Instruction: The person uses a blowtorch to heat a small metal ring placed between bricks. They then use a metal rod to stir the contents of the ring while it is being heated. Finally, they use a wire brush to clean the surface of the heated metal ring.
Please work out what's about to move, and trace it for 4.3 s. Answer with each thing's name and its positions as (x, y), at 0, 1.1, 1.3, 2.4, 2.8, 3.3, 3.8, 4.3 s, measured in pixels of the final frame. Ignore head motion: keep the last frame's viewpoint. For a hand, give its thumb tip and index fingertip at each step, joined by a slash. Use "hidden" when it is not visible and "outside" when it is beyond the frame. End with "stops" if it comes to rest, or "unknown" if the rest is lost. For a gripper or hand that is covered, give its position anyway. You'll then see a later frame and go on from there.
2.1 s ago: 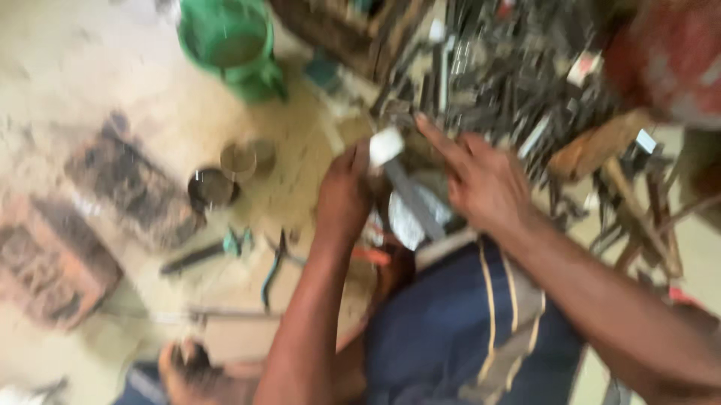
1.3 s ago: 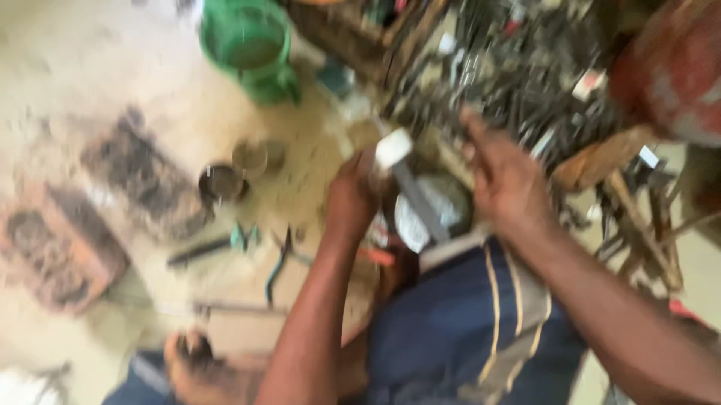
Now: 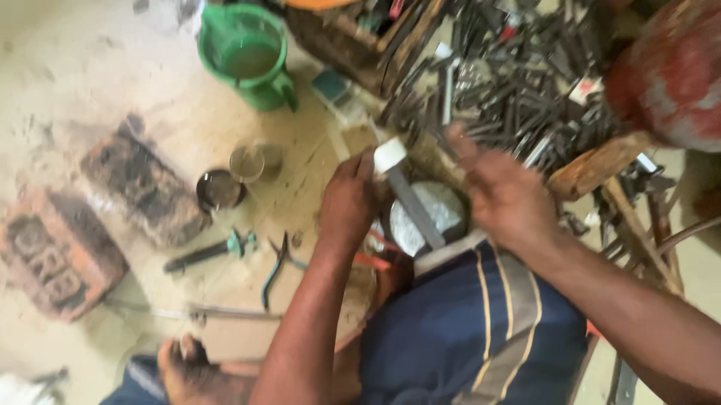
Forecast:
small black-handled hammer: (456, 152) (453, 160) (447, 156) (464, 162) (444, 150) (437, 162) (454, 151) (431, 164)
left hand: (382, 182)/(371, 145) (372, 170)/(369, 139) (373, 171)/(370, 140) (372, 171)/(370, 137) (376, 170)/(371, 133) (372, 174)/(371, 139) (373, 167)/(366, 139) (364, 170)/(369, 134)
right hand: (475, 181)/(450, 137) (478, 189)/(460, 145) (474, 187)/(451, 146) (474, 187)/(456, 143) (472, 186)/(454, 141) (473, 198)/(451, 157) (475, 185)/(463, 143) (470, 192)/(441, 155)

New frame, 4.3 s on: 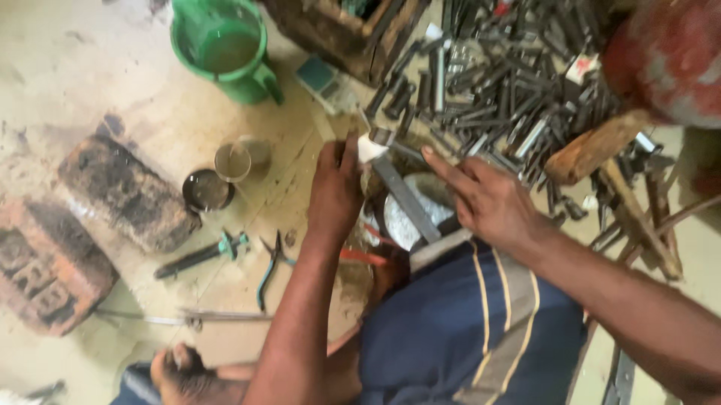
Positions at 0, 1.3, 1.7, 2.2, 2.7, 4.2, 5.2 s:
wide silver metal ring: (372, 149) (375, 143) (379, 136) (357, 141) (327, 172) outside outside
small black-handled hammer: (424, 158) (439, 136) (446, 134) (454, 130) (470, 128) outside (591, 364)
left hand: (357, 166)/(360, 129) (357, 164)/(356, 138) (400, 129)/(364, 121) (342, 121)/(355, 116) (300, 158)/(320, 146) outside/(395, 382) outside/(334, 367)
right hand: (465, 185)/(434, 148) (459, 169)/(446, 125) (456, 156)/(455, 120) (459, 150)/(464, 115) (477, 146)/(485, 113) outside/(435, 385) (577, 385)/(556, 347)

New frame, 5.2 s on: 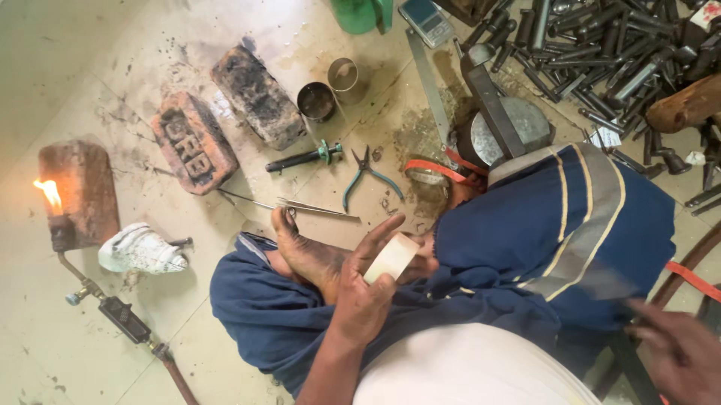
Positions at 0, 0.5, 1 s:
wide silver metal ring: (391, 260) (376, 293) (332, 335)
small black-handled hammer: (642, 317) (702, 317) (701, 338)
left hand: (390, 283)/(400, 224) (320, 281)/(385, 264) (290, 331)/(331, 309)
right hand: (624, 342)/(606, 301) (650, 334)/(650, 297) (571, 282)/(568, 249)

